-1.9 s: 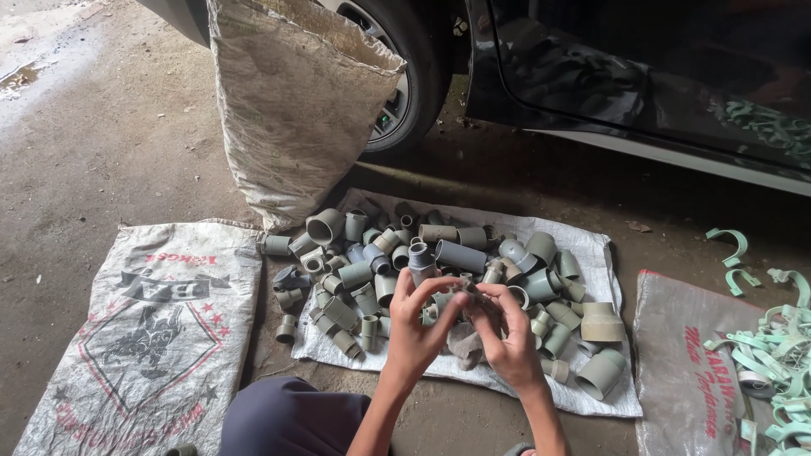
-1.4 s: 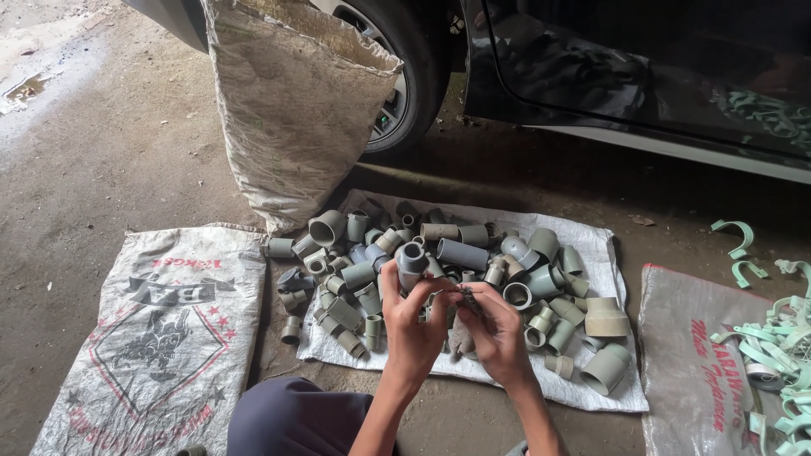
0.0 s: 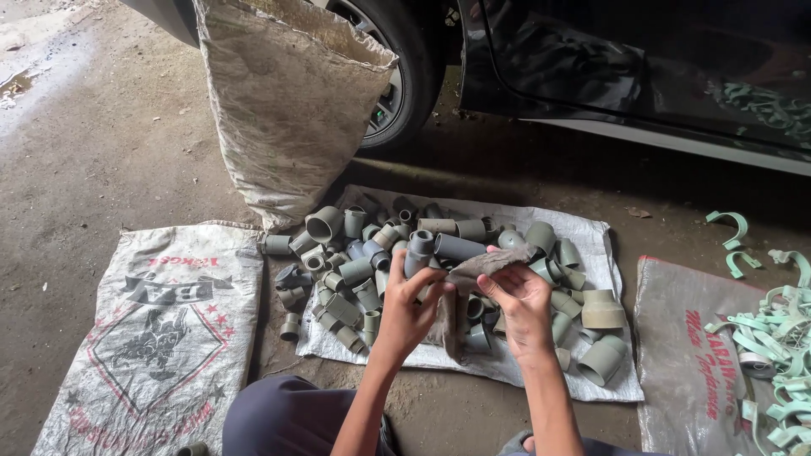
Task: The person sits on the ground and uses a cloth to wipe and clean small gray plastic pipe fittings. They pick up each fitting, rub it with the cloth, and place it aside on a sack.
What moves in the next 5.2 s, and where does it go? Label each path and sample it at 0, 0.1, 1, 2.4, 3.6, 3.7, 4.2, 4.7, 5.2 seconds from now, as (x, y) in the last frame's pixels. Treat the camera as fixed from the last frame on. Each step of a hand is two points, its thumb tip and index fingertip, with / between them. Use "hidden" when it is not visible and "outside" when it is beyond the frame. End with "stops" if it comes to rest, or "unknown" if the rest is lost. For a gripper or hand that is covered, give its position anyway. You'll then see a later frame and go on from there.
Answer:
gray-brown wiping cloth: (466, 279) (461, 279) (459, 289) (465, 300) (472, 292) (473, 288) (445, 273) (484, 273) (485, 272)
blue-gray threaded pipe adapter: (418, 252) (417, 241) (478, 202) (427, 229) (437, 154) (424, 142) hidden hidden hidden
left hand: (451, 281)/(444, 279) (451, 271)/(445, 268) (491, 236)/(475, 250) (446, 257)/(465, 248) (475, 208)/(465, 195) (468, 199)/(459, 194) (375, 240)/(399, 236) (344, 187)/(328, 202) (373, 352)/(370, 347)
right hand: (469, 269)/(489, 268) (472, 265)/(485, 262) (469, 270)/(487, 238) (481, 273)/(500, 276) (464, 281)/(458, 294) (467, 280)/(454, 271) (448, 288)/(445, 299) (484, 272)/(479, 290) (486, 272)/(478, 285)

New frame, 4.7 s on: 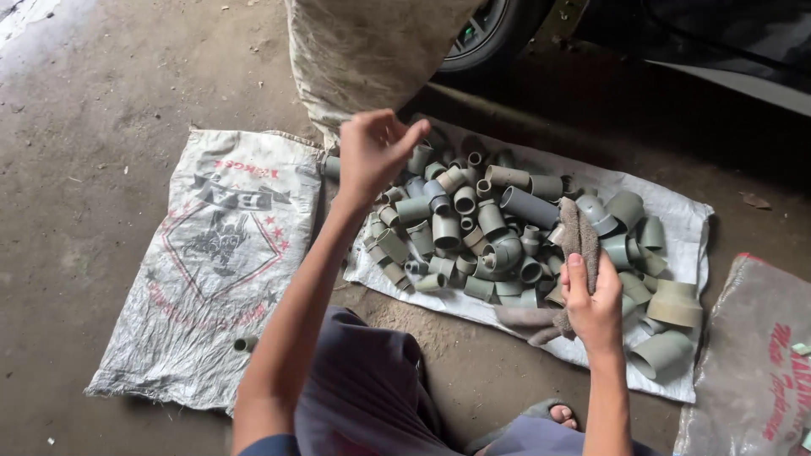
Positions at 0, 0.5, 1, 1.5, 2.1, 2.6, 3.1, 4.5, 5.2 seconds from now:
gray-brown wiping cloth: (575, 253) (578, 253) (578, 254) (574, 249) (602, 302) (591, 320) (586, 318) (569, 324) (534, 352)
blue-gray threaded pipe adapter: hidden hidden hidden (447, 215) (520, 268) (520, 287) (531, 288) (530, 298) (506, 289)
left hand: (433, 123)/(412, 139) (417, 293)/(416, 287) (407, 290)/(422, 269) (460, 229)/(447, 206) (528, 285)/(535, 255) (537, 305)/(548, 278) (541, 306)/(553, 279) (549, 320)/(548, 288) (496, 289)/(495, 248)
right hand: (577, 252)/(565, 270) (579, 253)/(565, 264) (578, 257)/(565, 268) (576, 246)/(567, 244) (624, 300)/(599, 298) (588, 300)/(569, 295) (555, 312)/(561, 300) (556, 304)/(569, 302) (531, 318)/(533, 299)

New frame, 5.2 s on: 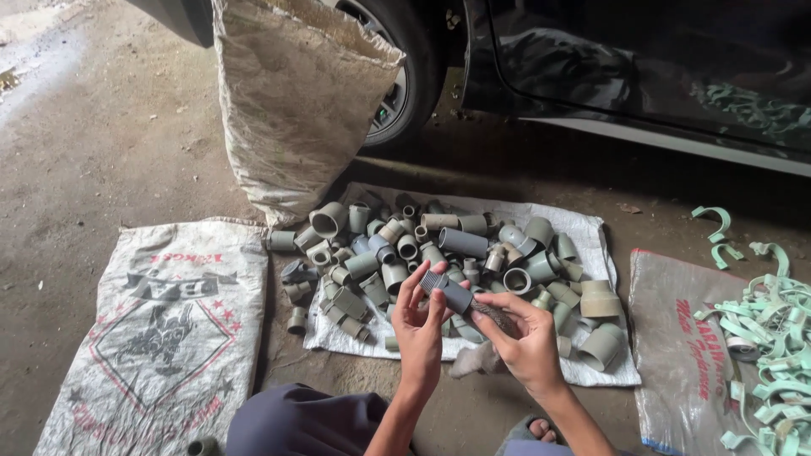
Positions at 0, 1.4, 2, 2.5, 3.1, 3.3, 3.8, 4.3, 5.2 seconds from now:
gray-brown wiping cloth: (484, 345) (481, 315) (490, 333) (493, 327) (495, 332) (496, 331) (490, 334) (499, 337) (514, 345)
blue-gray threaded pipe adapter: (447, 291) (458, 302) (463, 306) (461, 303) (455, 289) (469, 294) (466, 294) (484, 307) (483, 321)
left hand: (439, 291)/(431, 261) (457, 297)/(453, 274) (453, 303)/(458, 277) (442, 300)/(452, 272) (449, 296)/(448, 281) (465, 306)/(465, 281) (461, 301)/(453, 270) (487, 321)/(483, 297) (486, 331)/(485, 310)
right hand: (475, 315)/(473, 299) (469, 300)/(470, 297) (479, 301)/(479, 293) (478, 301)/(476, 297) (471, 307)/(471, 307) (489, 299)/(489, 293) (480, 300)/(482, 285) (504, 302)/(500, 298) (518, 305)/(511, 297)

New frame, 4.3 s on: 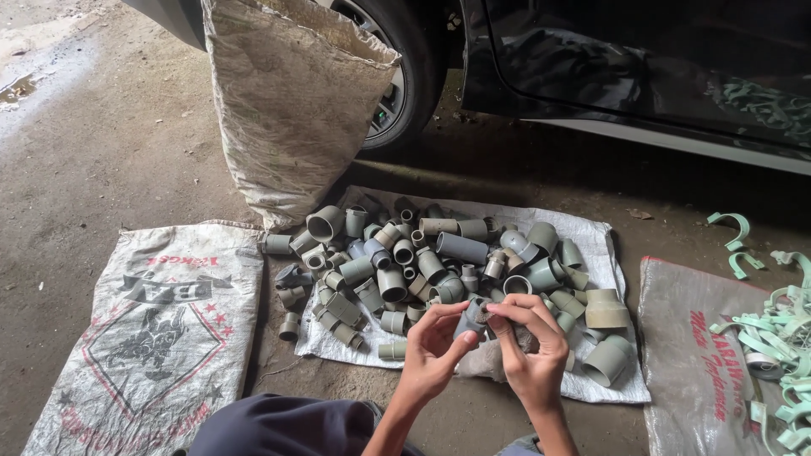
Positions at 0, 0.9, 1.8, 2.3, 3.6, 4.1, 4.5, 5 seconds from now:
gray-brown wiping cloth: (487, 352) (502, 362) (491, 362) (475, 358) (494, 352) (464, 377) (469, 377) (485, 349)
blue-gray threaded pipe adapter: (473, 319) (469, 334) (444, 315) (425, 306) (425, 305) (423, 309) (418, 313) (414, 304)
left hand: (475, 334)/(472, 308) (471, 346)/(472, 322) (444, 326)/(430, 296) (426, 315)/(411, 288) (421, 316)/(412, 283) (424, 321)/(410, 290) (416, 326)/(411, 291) (409, 314)/(397, 286)
right hand: (494, 315)/(488, 310) (507, 318)/(500, 309) (479, 330)/(478, 324) (457, 338)/(452, 313) (463, 330)/(472, 317) (453, 342)/(450, 314) (459, 341)/(445, 328) (462, 333)/(474, 328)

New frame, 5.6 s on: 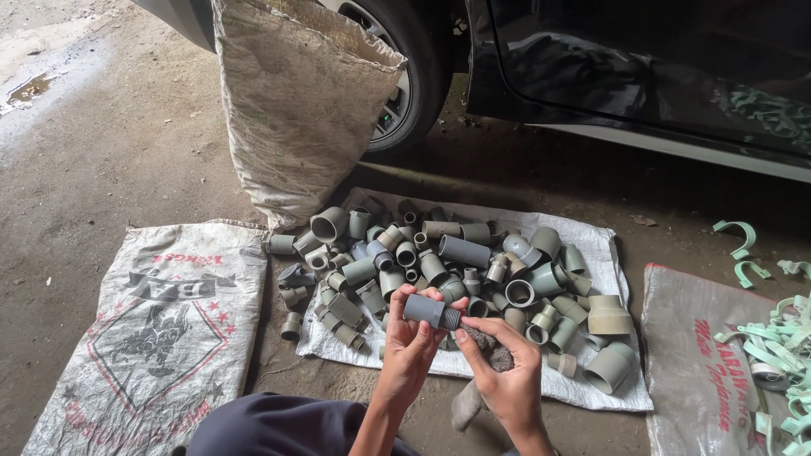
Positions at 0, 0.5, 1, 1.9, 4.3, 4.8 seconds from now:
gray-brown wiping cloth: (487, 362) (472, 370) (467, 377) (464, 377) hidden hidden
blue-gray threaded pipe adapter: (431, 312) (430, 315) (423, 306) (422, 303) outside outside
left hand: (426, 321)/(417, 292) (426, 323)/(423, 289) (416, 310)/(417, 290) (416, 305)/(418, 280) outside outside
right hand: (460, 334)/(460, 323) (452, 342)/(443, 329) (469, 331)/(467, 314) (459, 342)/(452, 336) unknown

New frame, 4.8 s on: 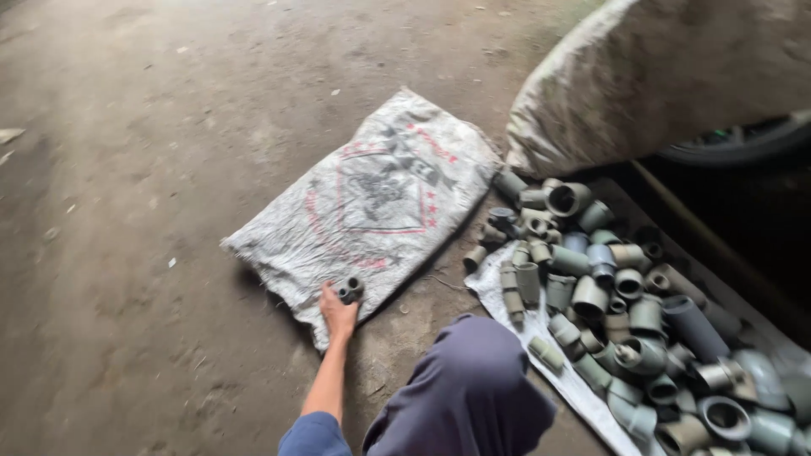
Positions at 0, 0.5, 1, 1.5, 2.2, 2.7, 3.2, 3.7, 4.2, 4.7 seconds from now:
pale gray-green pipe coupling: (546, 355) (546, 355) (556, 358) (565, 360) outside (790, 413) (795, 413) outside outside outside
left hand: (360, 302)/(329, 280) (478, 227)/(460, 235) (537, 356)/(561, 351) (555, 376)/(568, 357) (810, 419)/outside (778, 400)/(810, 395) (785, 400)/(772, 403) (796, 402)/(806, 426) outside outside

